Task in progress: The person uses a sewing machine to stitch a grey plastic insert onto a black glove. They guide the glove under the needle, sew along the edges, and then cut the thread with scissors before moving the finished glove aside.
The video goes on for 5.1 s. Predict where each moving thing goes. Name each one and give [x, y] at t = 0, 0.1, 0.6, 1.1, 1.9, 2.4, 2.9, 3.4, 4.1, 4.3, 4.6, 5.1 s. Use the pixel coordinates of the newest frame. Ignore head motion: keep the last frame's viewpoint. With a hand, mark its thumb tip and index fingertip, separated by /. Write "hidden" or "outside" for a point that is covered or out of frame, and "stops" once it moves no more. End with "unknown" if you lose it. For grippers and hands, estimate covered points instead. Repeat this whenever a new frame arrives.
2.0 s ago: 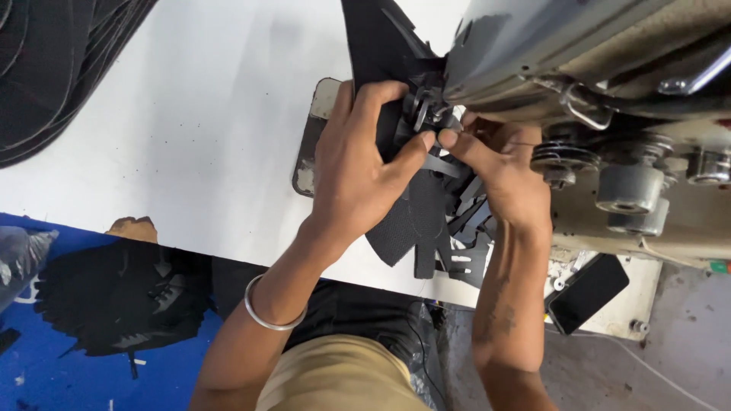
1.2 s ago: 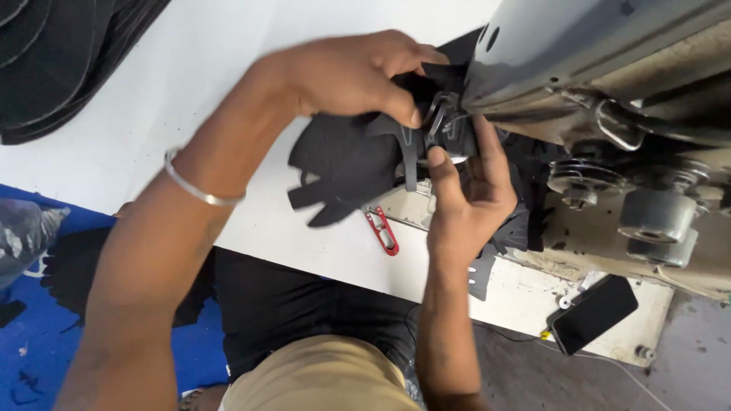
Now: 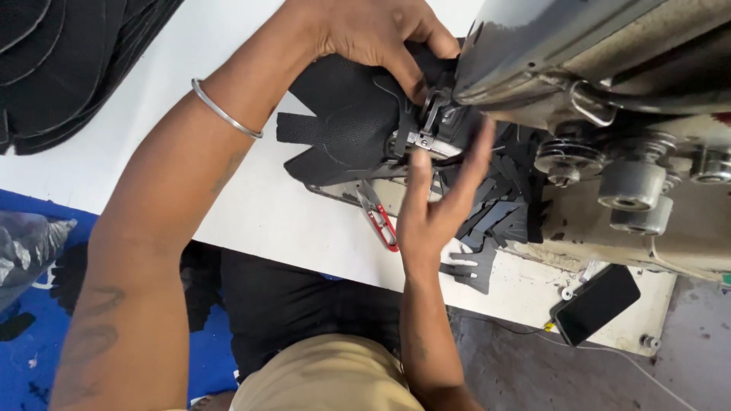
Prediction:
black fabric piece with grey inserts: [394, 120] [391, 122] [430, 164] [442, 160] [408, 131] [407, 133] [422, 161] [426, 170] [423, 172] [423, 170] [426, 171] [432, 169]
left hand: [422, 111]/[441, 95] [422, 110]/[445, 94] [421, 142]/[431, 108] [419, 121]/[418, 88] [434, 150]/[426, 136] [420, 133]/[409, 121] [421, 136]/[420, 101] [420, 144]/[417, 103] [419, 145]/[417, 103] [420, 146]/[416, 104] [423, 144]/[421, 107] [428, 144]/[426, 107]
right hand: [424, 153]/[492, 126] [430, 196]/[499, 177] [472, 230]/[539, 185] [477, 203]/[515, 159] [479, 152]/[490, 122] [458, 160]/[465, 125] [450, 188]/[468, 151] [449, 156]/[465, 160] [459, 143]/[467, 146] [473, 150]/[469, 151] [473, 142]/[468, 158] [484, 150]/[478, 164]

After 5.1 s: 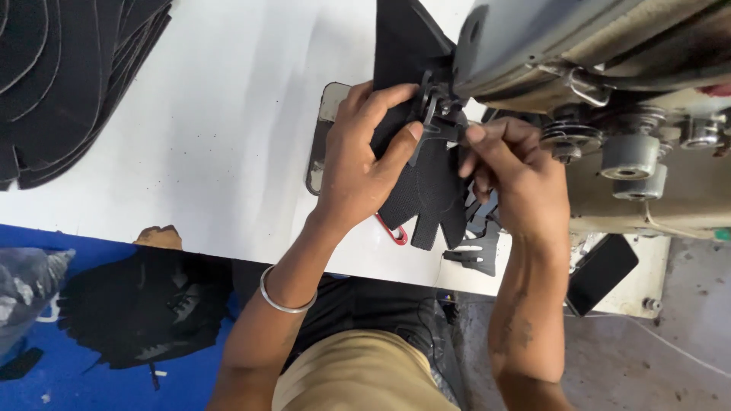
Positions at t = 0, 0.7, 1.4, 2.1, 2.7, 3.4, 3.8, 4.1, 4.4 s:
black fabric piece with grey inserts: [425, 152] [424, 152] [418, 150] [427, 146] [427, 141] [402, 137] [395, 120] [394, 112] [392, 114]
left hand: [419, 127]/[414, 92] [434, 129]/[410, 82] [428, 129]/[402, 79] [433, 131]/[412, 83] [436, 128]/[418, 77] [409, 121]/[413, 69] [404, 102]/[447, 72] [414, 94]/[437, 79] [416, 104]/[446, 82]
right hand: [472, 129]/[468, 144] [464, 129]/[462, 141] [459, 133]/[450, 145] [475, 148]/[479, 129] [498, 146]/[526, 116] [423, 143]/[432, 101] [416, 126]/[460, 92] [419, 121]/[469, 92] [409, 197]/[473, 169]

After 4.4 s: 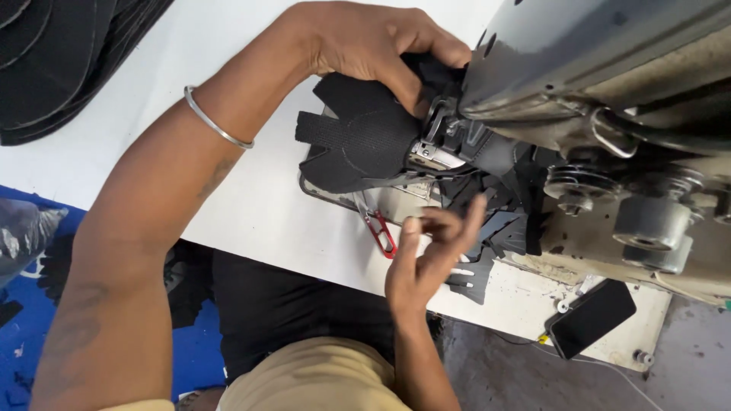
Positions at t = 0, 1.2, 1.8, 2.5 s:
black fabric piece with grey inserts: [400, 131] [430, 157] [403, 146] [434, 156]
left hand: [426, 125]/[462, 104] [417, 120]/[426, 98] [427, 170]/[420, 151] [415, 129]/[421, 100]
right hand: [409, 217]/[479, 198] [459, 207]/[498, 168] [502, 145]/[528, 121] [460, 202]/[483, 178]

